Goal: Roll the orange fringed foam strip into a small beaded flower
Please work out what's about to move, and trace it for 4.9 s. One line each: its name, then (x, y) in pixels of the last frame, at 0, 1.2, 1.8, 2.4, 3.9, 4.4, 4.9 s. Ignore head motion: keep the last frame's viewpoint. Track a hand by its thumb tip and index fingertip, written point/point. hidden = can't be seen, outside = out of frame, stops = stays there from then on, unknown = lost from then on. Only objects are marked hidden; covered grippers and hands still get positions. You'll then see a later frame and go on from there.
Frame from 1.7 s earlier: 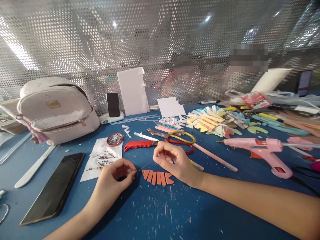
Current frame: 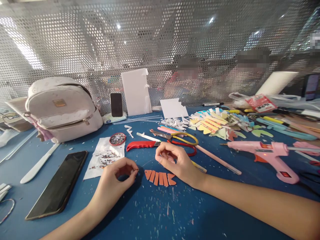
left hand: (136, 172)/(138, 172) (134, 165)/(135, 166) (131, 162)/(133, 162) (136, 169)/(141, 169) (146, 172)/(152, 173) (143, 168)/(149, 166) (145, 171)/(154, 172)
right hand: (157, 156)/(159, 159) (156, 158)/(158, 161) (156, 158)/(158, 161) (153, 164)/(155, 165) (149, 173)/(151, 171) (148, 172)/(148, 168) (149, 171)/(153, 169)

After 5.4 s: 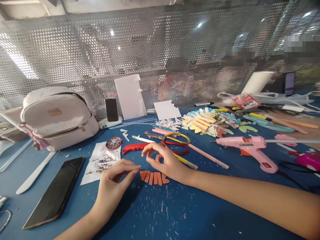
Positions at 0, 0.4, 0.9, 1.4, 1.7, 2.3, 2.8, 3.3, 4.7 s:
left hand: (137, 170)/(142, 169) (138, 169)/(142, 168) (132, 168)/(134, 162) (132, 171)/(133, 163) (132, 169)/(134, 162) (131, 169)/(134, 162) (130, 170)/(133, 171) (130, 169)/(134, 172) (129, 163)/(135, 167)
right hand: (147, 159)/(144, 156) (143, 167)/(146, 169) (151, 158)/(154, 162) (151, 160)/(153, 162) (151, 160)/(153, 162) (150, 161)/(153, 163) (149, 164)/(152, 165) (149, 165)/(151, 167) (149, 149)/(150, 153)

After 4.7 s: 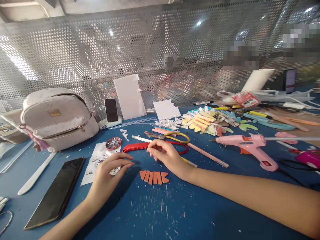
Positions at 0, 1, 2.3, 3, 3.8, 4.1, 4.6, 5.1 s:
left hand: (129, 163)/(135, 167) (129, 165)/(127, 165) (128, 168)/(126, 164) (128, 168)/(126, 164) (129, 168)/(127, 164) (129, 168)/(128, 163) (127, 167)/(126, 164) (127, 167)/(125, 164)

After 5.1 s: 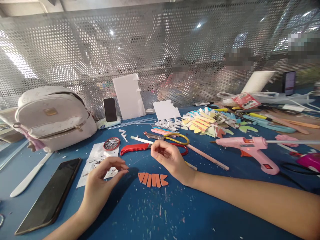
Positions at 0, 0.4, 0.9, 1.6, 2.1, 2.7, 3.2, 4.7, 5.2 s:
left hand: (125, 169)/(123, 165) (124, 169)/(122, 165) (124, 167)/(123, 164) (126, 170)/(125, 166) (127, 170)/(126, 168) (126, 170)/(126, 168) (127, 170)/(126, 167) (120, 162)/(121, 163) (122, 165)/(121, 164)

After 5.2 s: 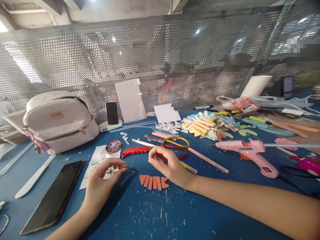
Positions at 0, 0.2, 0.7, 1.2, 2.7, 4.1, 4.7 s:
thin clear thread: (133, 171) (135, 172) (136, 173) (138, 175) hidden (140, 180) hidden
left hand: (124, 167)/(123, 166) (125, 169)/(124, 168) (123, 168)/(123, 170) (130, 176)/(133, 171) (144, 185)/(140, 171) (136, 178)/(135, 179) (130, 175)/(128, 178)
right hand: (149, 158)/(152, 162) (149, 157)/(152, 161) (151, 156)/(154, 160) (142, 178)/(142, 172) (144, 186)/(142, 188) (142, 179)/(141, 180) (145, 167)/(147, 171)

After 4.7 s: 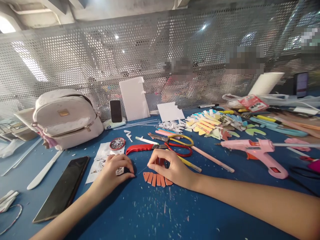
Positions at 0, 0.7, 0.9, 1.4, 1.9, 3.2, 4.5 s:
left hand: (134, 172)/(132, 174) (134, 173)/(134, 174) (136, 174)/(137, 170) (137, 177)/(138, 172) (137, 176)/(138, 171) (134, 175)/(138, 169) (147, 188)/(151, 189)
right hand: (149, 164)/(151, 169) (151, 168)/(154, 173) (152, 171)/(155, 176) (151, 173)/(154, 178) (151, 173)/(154, 178) (151, 174)/(153, 178) (154, 154)/(155, 157)

